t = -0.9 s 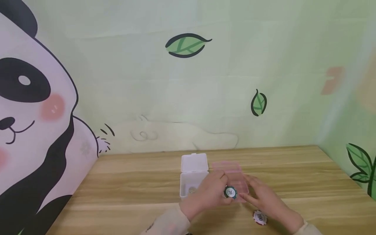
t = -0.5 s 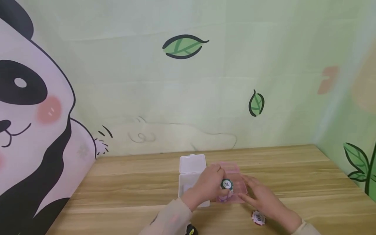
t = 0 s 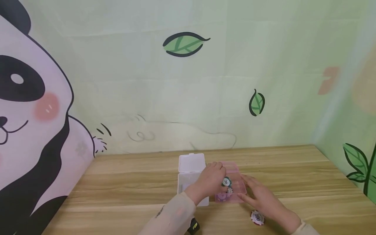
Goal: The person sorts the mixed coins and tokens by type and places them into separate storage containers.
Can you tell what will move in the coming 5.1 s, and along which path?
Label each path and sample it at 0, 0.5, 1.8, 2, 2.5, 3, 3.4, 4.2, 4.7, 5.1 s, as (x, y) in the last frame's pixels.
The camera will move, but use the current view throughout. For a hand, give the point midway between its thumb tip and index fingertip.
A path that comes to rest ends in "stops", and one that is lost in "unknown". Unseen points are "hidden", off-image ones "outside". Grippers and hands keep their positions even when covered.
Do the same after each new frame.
left hand: (220, 178) (220, 177) (233, 197) (237, 201) (243, 207) (249, 211) stops

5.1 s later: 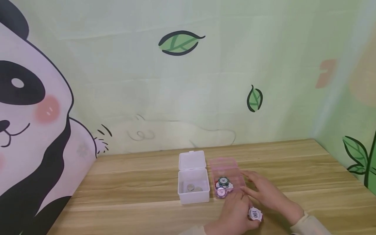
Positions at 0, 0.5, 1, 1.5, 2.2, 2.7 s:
white 100 poker chip: (255, 214) (248, 209) (238, 194) (231, 180) (230, 181) (228, 181)
left hand: (247, 208) (241, 202) (232, 187) (224, 176) stops

